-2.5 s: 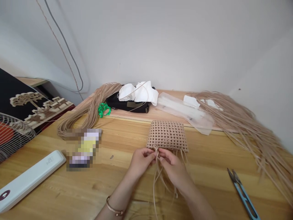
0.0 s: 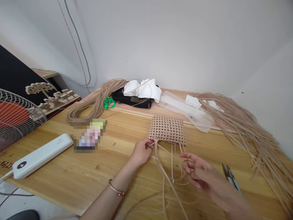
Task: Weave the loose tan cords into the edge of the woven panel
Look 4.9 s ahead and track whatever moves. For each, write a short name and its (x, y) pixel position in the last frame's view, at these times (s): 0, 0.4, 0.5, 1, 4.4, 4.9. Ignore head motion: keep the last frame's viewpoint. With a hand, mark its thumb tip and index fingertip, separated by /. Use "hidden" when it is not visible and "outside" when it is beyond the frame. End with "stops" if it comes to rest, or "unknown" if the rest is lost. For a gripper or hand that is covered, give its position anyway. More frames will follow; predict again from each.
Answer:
left hand: (149, 151)/(156, 146) (146, 150)/(153, 135) (145, 152)/(152, 134) (150, 170)/(147, 157) unknown

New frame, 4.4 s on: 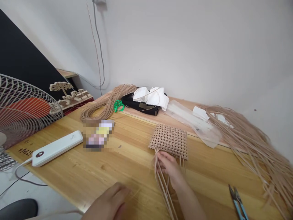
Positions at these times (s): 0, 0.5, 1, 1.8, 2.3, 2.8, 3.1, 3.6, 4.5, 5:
right hand: (157, 153)/(155, 154) (157, 149)/(154, 154) (159, 155)/(155, 153) (159, 154)/(158, 155) (159, 161)/(158, 157) (159, 161)/(157, 160) (160, 162)/(159, 163) (162, 158)/(162, 158) (160, 155)/(160, 158) (159, 156)/(158, 158)

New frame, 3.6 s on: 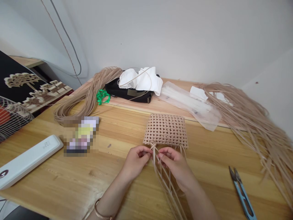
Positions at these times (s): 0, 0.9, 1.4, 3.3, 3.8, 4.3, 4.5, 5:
right hand: (159, 154)/(159, 152) (156, 151)/(156, 153) (155, 151)/(154, 153) (152, 147)/(156, 153) stops

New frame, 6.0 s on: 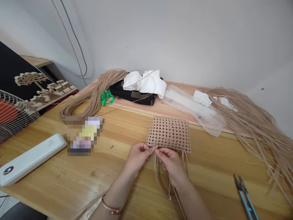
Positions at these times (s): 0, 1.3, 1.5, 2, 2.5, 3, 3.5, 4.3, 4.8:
left hand: (157, 148)/(150, 153) (160, 147)/(155, 156) (160, 148)/(155, 158) (160, 149)/(158, 159) (160, 150)/(160, 157) (158, 149)/(158, 158) (155, 151)/(157, 159) (155, 150)/(156, 156) (155, 149)/(155, 156)
right hand: (155, 149)/(155, 153) (159, 150)/(158, 154) (159, 151)/(158, 154) (161, 153)/(159, 156) (164, 155)/(159, 157) (159, 152)/(157, 153) (159, 152)/(158, 151) (156, 152)/(156, 152) (156, 152)/(155, 152)

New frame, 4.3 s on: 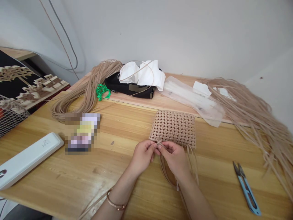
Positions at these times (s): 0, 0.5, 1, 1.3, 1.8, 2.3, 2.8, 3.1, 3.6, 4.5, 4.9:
left hand: (157, 143)/(159, 150) (157, 143)/(157, 150) (156, 143)/(157, 149) (156, 143)/(157, 149) (156, 144)/(158, 151) (94, 143)/(84, 135) (86, 154)/(77, 147) (86, 153)/(77, 147) (85, 154)/(69, 148) (159, 147)/(160, 146) (157, 147)/(160, 145)

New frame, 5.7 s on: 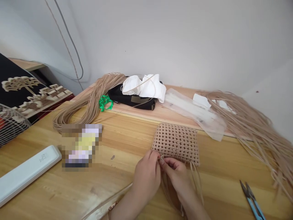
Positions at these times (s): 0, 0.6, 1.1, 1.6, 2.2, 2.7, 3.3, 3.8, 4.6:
left hand: (155, 161)/(161, 161) (157, 156)/(157, 162) (162, 159)/(158, 168) (162, 160)/(159, 167) (163, 160)/(161, 163) (165, 161)/(161, 165) (166, 161)/(158, 168) (168, 162)/(161, 171) (162, 165)/(158, 171)
right hand: (161, 160)/(158, 162) (162, 161)/(160, 165) (163, 161)/(161, 166) (165, 161)/(163, 165) (162, 161)/(161, 164) (162, 160)/(161, 163) (163, 160)/(162, 163) (163, 160)/(163, 164) (161, 161)/(160, 165)

